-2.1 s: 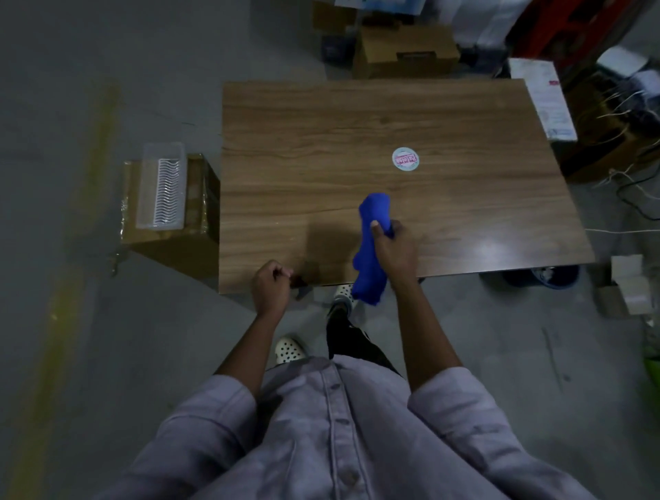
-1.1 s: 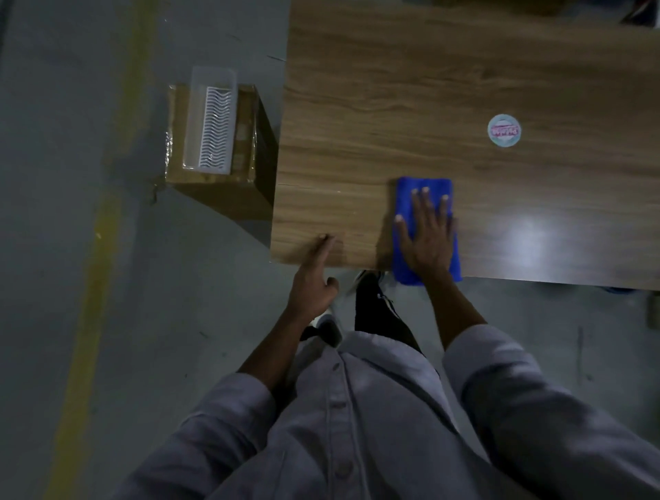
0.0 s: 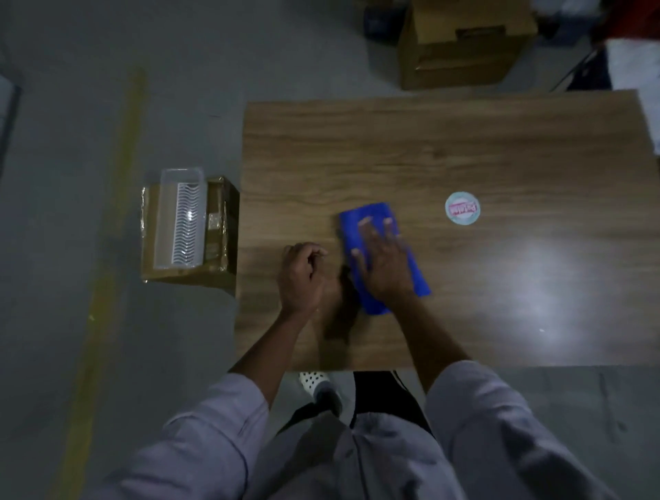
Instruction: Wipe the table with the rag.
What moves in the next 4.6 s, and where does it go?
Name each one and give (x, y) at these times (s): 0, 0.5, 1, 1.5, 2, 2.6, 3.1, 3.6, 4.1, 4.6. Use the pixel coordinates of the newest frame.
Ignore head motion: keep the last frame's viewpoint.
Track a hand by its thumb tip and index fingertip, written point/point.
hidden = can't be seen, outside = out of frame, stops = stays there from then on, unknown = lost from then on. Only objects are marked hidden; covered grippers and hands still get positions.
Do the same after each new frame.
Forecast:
blue rag: (381, 258) (405, 161) (353, 120) (349, 166) (354, 154) (363, 225) (373, 332) (342, 388) (350, 359) (357, 324)
left hand: (316, 256)/(321, 255) (321, 163)/(307, 155) (320, 164)/(296, 147) (306, 160)/(285, 148) (311, 184)/(277, 166) (312, 327)/(274, 299) (301, 376)/(287, 334) (285, 395)/(296, 378) (289, 398)/(304, 382) (267, 413)/(275, 391)
right hand: (358, 251)/(367, 225) (379, 158)/(391, 133) (326, 112)/(338, 91) (337, 162)/(324, 142) (330, 157)/(322, 141) (347, 228)/(339, 210) (371, 318)/(355, 302) (342, 410)/(309, 391) (334, 365)/(356, 325) (335, 318)/(366, 298)

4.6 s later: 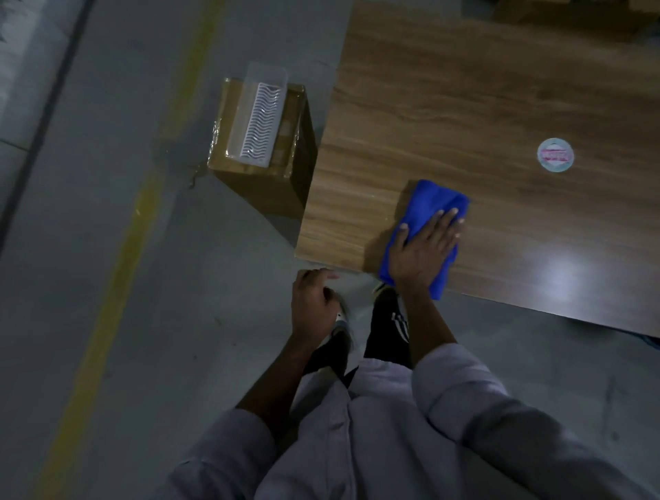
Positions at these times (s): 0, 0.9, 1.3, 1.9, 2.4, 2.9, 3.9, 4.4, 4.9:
blue rag: (425, 238) (340, 218) (331, 246) (372, 240) (390, 198) (393, 126) (390, 95) (397, 116) (375, 91)
left hand: (325, 293)/(337, 276) (342, 261)/(334, 243) (342, 268)/(332, 249) (370, 258)/(344, 238) (374, 249)/(350, 228) (360, 218)/(330, 205) (378, 127)/(352, 100) (369, 128)/(351, 102) (371, 114)/(348, 95)
right hand: (406, 226)/(440, 216) (325, 223)/(317, 187) (316, 261)/(298, 233) (358, 247)/(352, 216) (374, 195)/(379, 167) (377, 122)/(383, 99) (379, 102)/(369, 76) (379, 124)/(380, 92) (357, 97)/(362, 65)

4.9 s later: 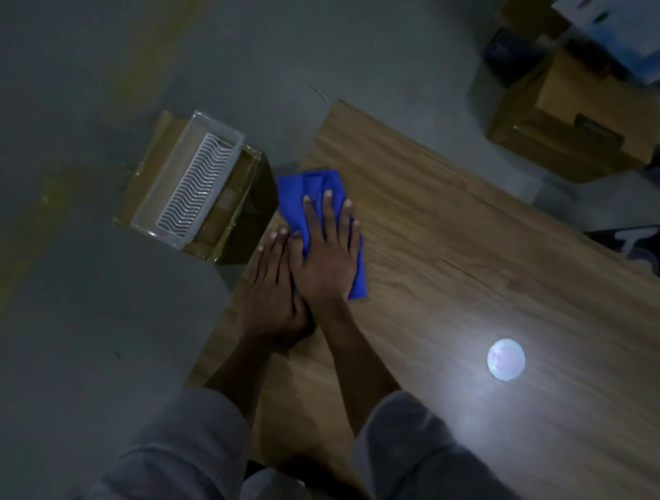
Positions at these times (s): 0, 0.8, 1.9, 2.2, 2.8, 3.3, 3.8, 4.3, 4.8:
blue rag: (324, 235) (438, 177) (369, 211) (482, 257) (449, 211) (402, 268) (339, 350) (340, 366) (386, 389)
left hand: (306, 277)/(287, 236) (299, 289)/(290, 242) (298, 291)/(290, 240) (300, 290)/(289, 240) (301, 289)/(291, 251) (304, 296)/(301, 255) (321, 359)/(327, 323) (264, 397)/(245, 352) (255, 429)/(244, 387)
right hand: (299, 236)/(316, 199) (428, 166)/(447, 144) (364, 200)/(372, 182) (475, 232)/(496, 225) (438, 190)/(459, 176) (394, 256)/(402, 229) (325, 345)/(318, 319) (310, 369)/(318, 333) (360, 377)/(379, 349)

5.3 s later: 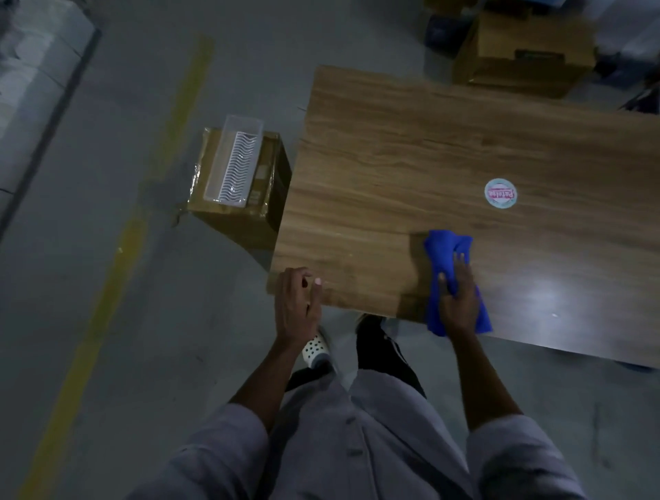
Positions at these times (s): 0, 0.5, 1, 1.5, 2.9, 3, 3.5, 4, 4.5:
blue rag: (454, 282) (325, 294) (277, 293) (279, 271) (356, 171) (344, 192) (288, 261) (296, 243) (303, 232)
left hand: (314, 276)/(309, 277) (292, 283)/(292, 289) (269, 302)/(273, 303) (271, 288)/(274, 291) (311, 214)/(311, 211) (294, 260)/(291, 252) (256, 293)/(258, 291) (266, 279)/(254, 274) (256, 248)/(261, 248)
right hand: (438, 273)/(451, 258) (330, 284)/(326, 279) (266, 294)/(253, 277) (269, 289)/(252, 277) (367, 154)/(361, 154) (349, 174)/(345, 168) (261, 280)/(252, 261) (266, 265)/(266, 256) (271, 255)/(266, 238)

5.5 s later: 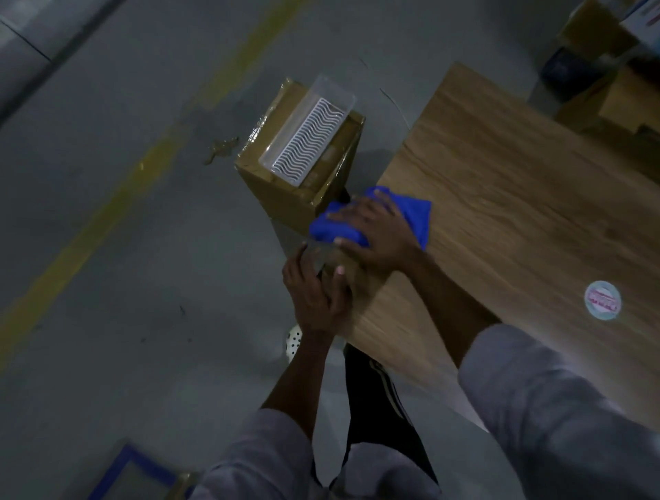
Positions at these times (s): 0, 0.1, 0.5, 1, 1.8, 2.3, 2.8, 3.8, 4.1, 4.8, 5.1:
blue rag: (373, 221) (381, 214) (359, 256) (372, 240) (348, 263) (351, 258) (360, 208) (451, 95) (419, 158) (445, 105) (425, 102)
left hand: (338, 261)/(317, 251) (339, 263)/(317, 250) (319, 262)/(311, 247) (327, 238)/(326, 236) (289, 257)/(286, 256) (324, 250)/(321, 251) (343, 240)/(341, 237) (394, 137)/(393, 139) (420, 131)/(397, 131) (420, 130)/(396, 124) (409, 131)/(382, 126)
right hand: (340, 238)/(335, 213) (342, 220)/(344, 202) (325, 276)/(319, 254) (338, 245)/(336, 229) (325, 286)/(311, 256) (337, 287)/(320, 264) (364, 226)/(351, 200) (429, 88)/(431, 87) (397, 172)/(386, 155) (425, 96)/(422, 92) (423, 106)/(415, 87)

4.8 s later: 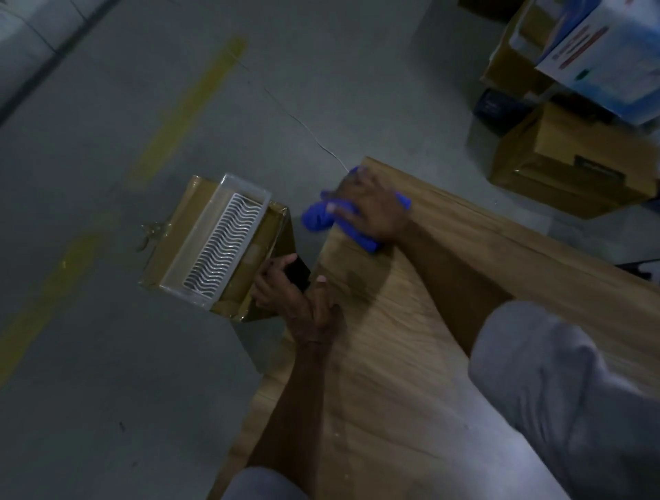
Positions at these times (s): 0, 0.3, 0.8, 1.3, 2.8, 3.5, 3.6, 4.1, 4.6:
blue rag: (357, 210) (319, 235) (364, 191) (348, 220) (420, 202) (533, 250) (495, 235) (416, 195) outside
left hand: (320, 266)/(295, 254) (298, 285)/(269, 273) (330, 302)/(317, 288) (336, 299)/(322, 287) (405, 180)/(393, 164) (439, 214)/(429, 187) (434, 203)/(423, 176) (412, 185)/(410, 163) (463, 254)/(455, 214)
right hand: (330, 207)/(331, 196) (317, 240)/(305, 218) (354, 188)/(341, 171) (332, 236)/(319, 220) (402, 176)/(410, 170) (531, 212)/(535, 215) (489, 199)/(496, 200) (407, 195)/(410, 174) outside

